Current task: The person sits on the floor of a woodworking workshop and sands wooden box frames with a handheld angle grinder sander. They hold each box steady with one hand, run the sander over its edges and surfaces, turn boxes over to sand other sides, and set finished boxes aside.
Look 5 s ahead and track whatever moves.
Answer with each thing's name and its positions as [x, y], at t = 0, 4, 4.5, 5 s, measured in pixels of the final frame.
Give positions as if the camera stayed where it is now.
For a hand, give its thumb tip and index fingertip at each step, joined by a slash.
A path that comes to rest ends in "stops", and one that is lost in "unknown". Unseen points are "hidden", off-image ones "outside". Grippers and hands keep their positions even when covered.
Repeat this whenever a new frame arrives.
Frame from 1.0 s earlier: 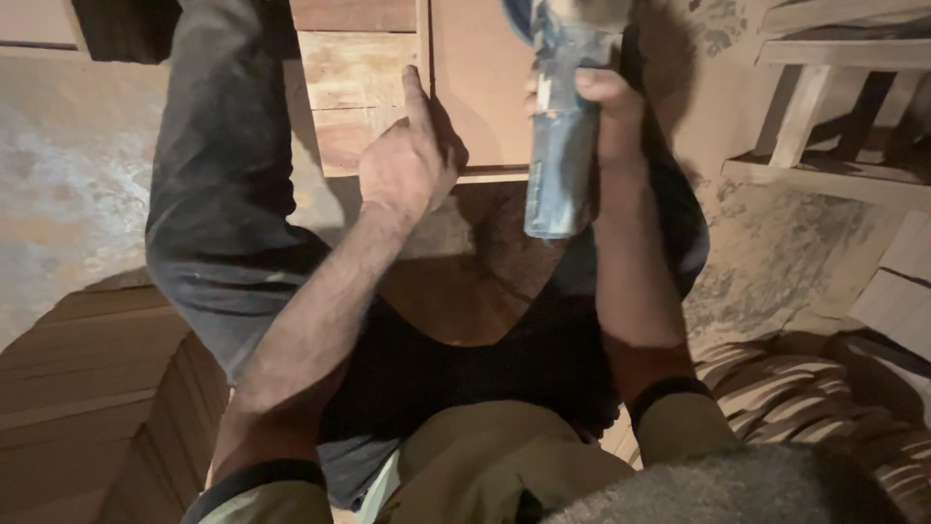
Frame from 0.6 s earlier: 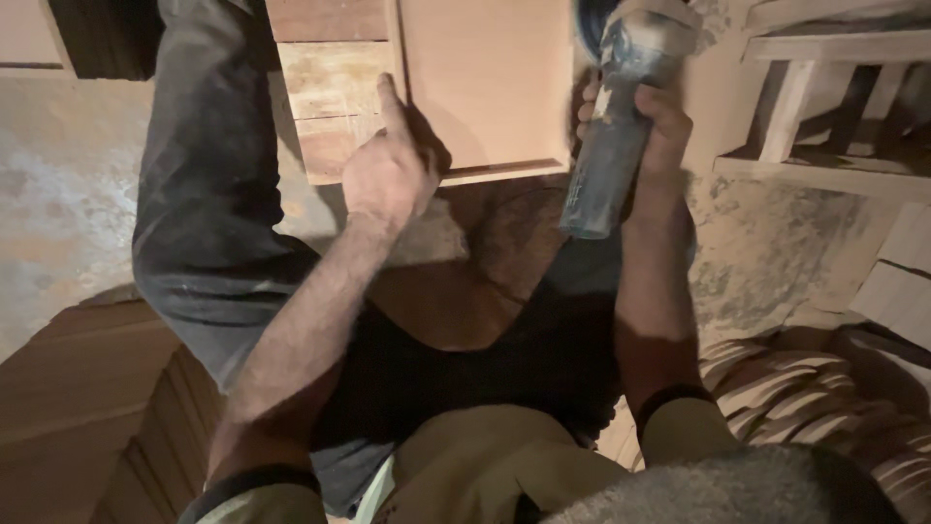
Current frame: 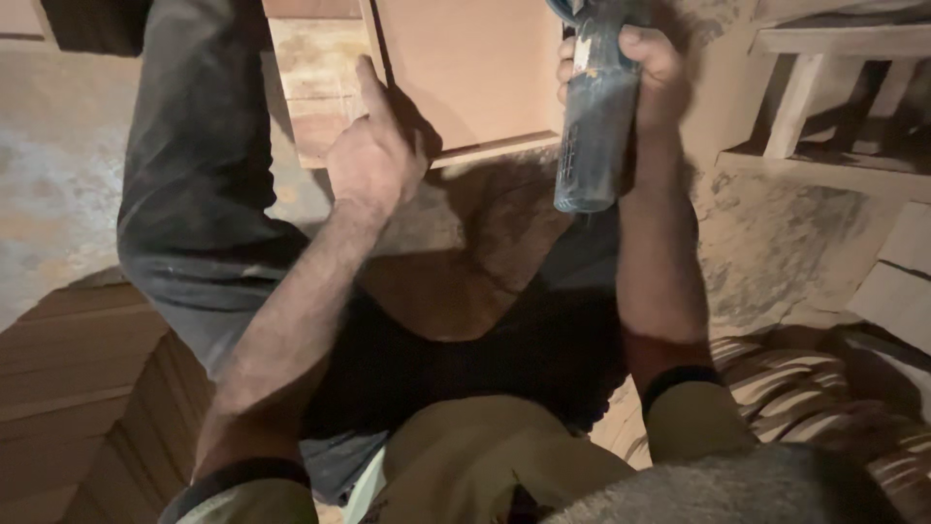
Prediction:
shallow wooden box frame: hidden hidden [483, 21] [448, 14]

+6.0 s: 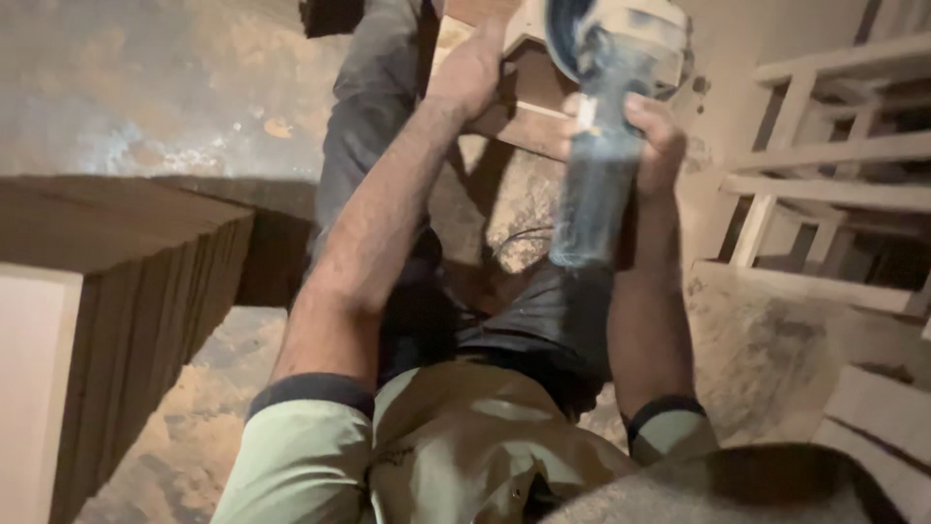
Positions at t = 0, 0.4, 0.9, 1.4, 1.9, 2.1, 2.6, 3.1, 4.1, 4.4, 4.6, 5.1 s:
shallow wooden box frame: [541, 65] [530, 62] [560, 72] [540, 60] [497, 63] [528, 46] [512, 63] [530, 83] [509, 79] [527, 81] stops
left hand: [507, 54]/[503, 13] [490, 56]/[492, 26] [478, 63]/[480, 37] [477, 69]/[475, 47] [458, 66]/[460, 23] [461, 71]/[455, 21] [463, 77]/[453, 47] [478, 85]/[466, 48] stops
right hand: [633, 109]/[588, 84] [605, 125]/[559, 113] [727, 185]/[681, 147] [661, 158]/[626, 137] [624, 153]/[596, 134] [698, 184]/[662, 163] [691, 216]/[665, 169] [657, 143]/[629, 113] [566, 59]/[549, 41] [612, 68]/[586, 61] [646, 72]/[615, 68] [646, 78]/[616, 67]

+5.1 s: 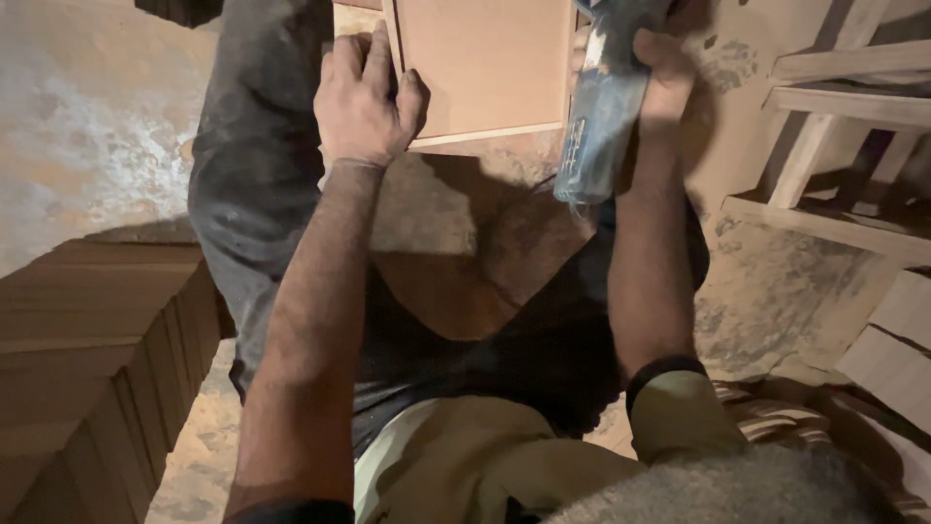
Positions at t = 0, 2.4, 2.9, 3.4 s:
right hand: [644, 41]/[600, 22] [507, 274]/[481, 235] [612, 235]/[586, 193] [600, 237]/[569, 196]

